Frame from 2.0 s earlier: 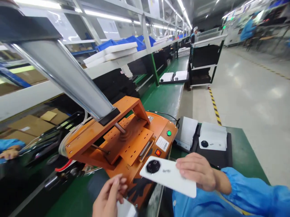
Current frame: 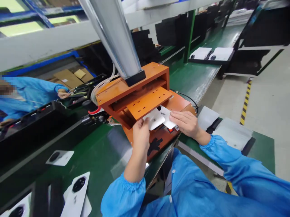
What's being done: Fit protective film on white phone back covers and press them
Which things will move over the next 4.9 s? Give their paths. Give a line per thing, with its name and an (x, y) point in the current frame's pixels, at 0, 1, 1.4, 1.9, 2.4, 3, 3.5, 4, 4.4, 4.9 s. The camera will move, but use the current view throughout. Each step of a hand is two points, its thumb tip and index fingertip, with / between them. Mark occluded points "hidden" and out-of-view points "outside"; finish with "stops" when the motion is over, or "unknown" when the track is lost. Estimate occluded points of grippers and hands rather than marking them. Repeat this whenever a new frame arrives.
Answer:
white phone back cover: (167, 118) (153, 118) (155, 119) (155, 119) hidden hidden hidden hidden hidden hidden
white phone back cover: (154, 119) (168, 160) (165, 157) (182, 166) (224, 143) (217, 144) stops
clear plastic film sheet: hidden hidden hidden hidden hidden hidden (113, 159) (114, 176) (119, 196) outside
left hand: (150, 117)/(150, 120) (160, 172)/(163, 175) (158, 168)/(159, 173) (174, 180)/(177, 178) (175, 191)/(181, 187) (104, 159)/(106, 156) (106, 162)/(107, 159) (113, 182)/(114, 177) (114, 193)/(120, 187) outside
right hand: (177, 122)/(169, 120) (156, 122)/(154, 118) (194, 126)/(188, 118) (189, 172)/(182, 162) (227, 143)/(228, 143) (151, 193)/(143, 197) (120, 177)/(115, 178) (115, 176)/(114, 175) (120, 194)/(120, 192) (129, 195)/(126, 197)

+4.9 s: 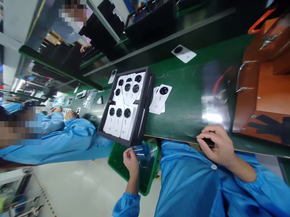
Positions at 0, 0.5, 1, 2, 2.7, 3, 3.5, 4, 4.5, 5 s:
white phone back cover: (184, 54) (184, 54) (196, 51) (192, 121) (193, 129) (192, 129) (192, 128) (193, 128) (192, 128) (202, 134)
clear protective film: hidden hidden hidden (212, 133) (188, 117) (187, 118) (187, 118) (188, 117) hidden hidden
left hand: (132, 148)/(132, 147) (165, 174)/(164, 173) (206, 58)/(203, 51) (183, 144)/(193, 137) (195, 150)/(191, 136) (196, 152)/(191, 136) (196, 151)/(191, 136) (196, 151)/(191, 136) (195, 150)/(191, 136) (199, 160)/(196, 139)
right hand: (199, 138)/(198, 137) (212, 141)/(210, 140) (212, 143)/(210, 142) (213, 134)/(212, 134) (192, 111)/(191, 114) (190, 114)/(189, 117) (191, 112)/(190, 116) (193, 113)/(192, 112) (206, 149)/(196, 141) (212, 155)/(206, 148)

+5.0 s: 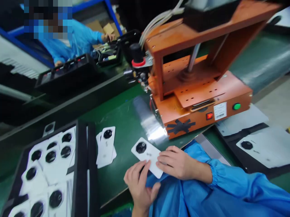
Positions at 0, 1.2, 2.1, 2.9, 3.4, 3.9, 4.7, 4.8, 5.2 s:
white phone back cover: hidden (206, 94) (193, 155) (190, 141) (203, 157) (254, 152) stops
white phone back cover: (148, 157) (224, 116) (193, 97) (194, 101) (194, 101) hidden hidden hidden hidden
left hand: (158, 183)/(148, 163) (204, 84)/(194, 89) (183, 161)/(188, 165) (182, 147)/(181, 149) (195, 162)/(200, 162) (181, 160)/(185, 160) (154, 168)/(152, 158) (155, 169)/(152, 161) (155, 157)/(153, 149)
right hand: (163, 168)/(158, 166) (248, 134)/(238, 129) (199, 105)/(194, 100) (238, 120)/(235, 109) (209, 164)/(205, 157) (265, 155)/(265, 157) (176, 164)/(170, 162) (169, 162)/(164, 160) (168, 155)/(162, 154)

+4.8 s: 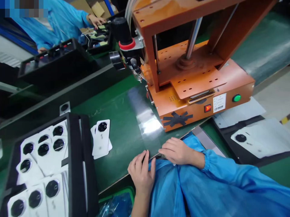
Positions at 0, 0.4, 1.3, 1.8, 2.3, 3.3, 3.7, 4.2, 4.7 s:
white phone back cover: (101, 138) (101, 138) (101, 138) (102, 133) (91, 139) (142, 146) stops
clear protective film: hidden (156, 150) (163, 153) (163, 144) (163, 141) (133, 139) stops
left hand: (151, 160)/(148, 152) (151, 149)/(149, 141) (162, 155)/(149, 133) (108, 133)/(96, 138) (93, 142)/(67, 136) (156, 159)/(146, 150) stops
right hand: (165, 153)/(159, 152) (163, 147)/(158, 146) (167, 150)/(163, 150) (168, 143)/(170, 147) (168, 139)/(170, 143) (136, 134)/(135, 137) (135, 136)/(136, 139) (135, 133)/(136, 136) (136, 133)/(137, 136)

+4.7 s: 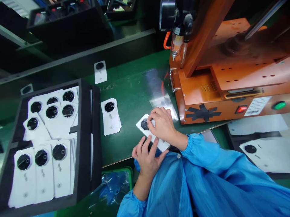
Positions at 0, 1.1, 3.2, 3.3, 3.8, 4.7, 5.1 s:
white phone back cover: hidden hidden hidden outside (211, 151) (221, 138) (228, 143)
white phone back cover: (153, 133) (216, 153) (278, 97) (275, 89) (234, 81) (230, 89) (230, 89)
left hand: (166, 149)/(157, 139) (178, 118)/(175, 109) unknown
right hand: (150, 119)/(150, 122) (246, 177)/(235, 164) (285, 117)/(287, 109) (280, 108)/(282, 99) (247, 83)/(234, 80) (263, 124)/(280, 114) (261, 132)/(278, 119)

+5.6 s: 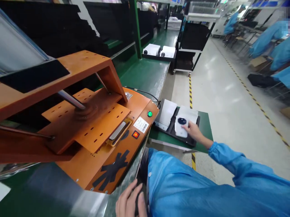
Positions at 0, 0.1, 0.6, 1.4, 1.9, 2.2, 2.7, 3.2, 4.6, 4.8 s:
right hand: (180, 128)/(179, 126) (184, 126)/(185, 124) (180, 128)/(180, 123) outside/(103, 213) outside outside outside outside outside outside

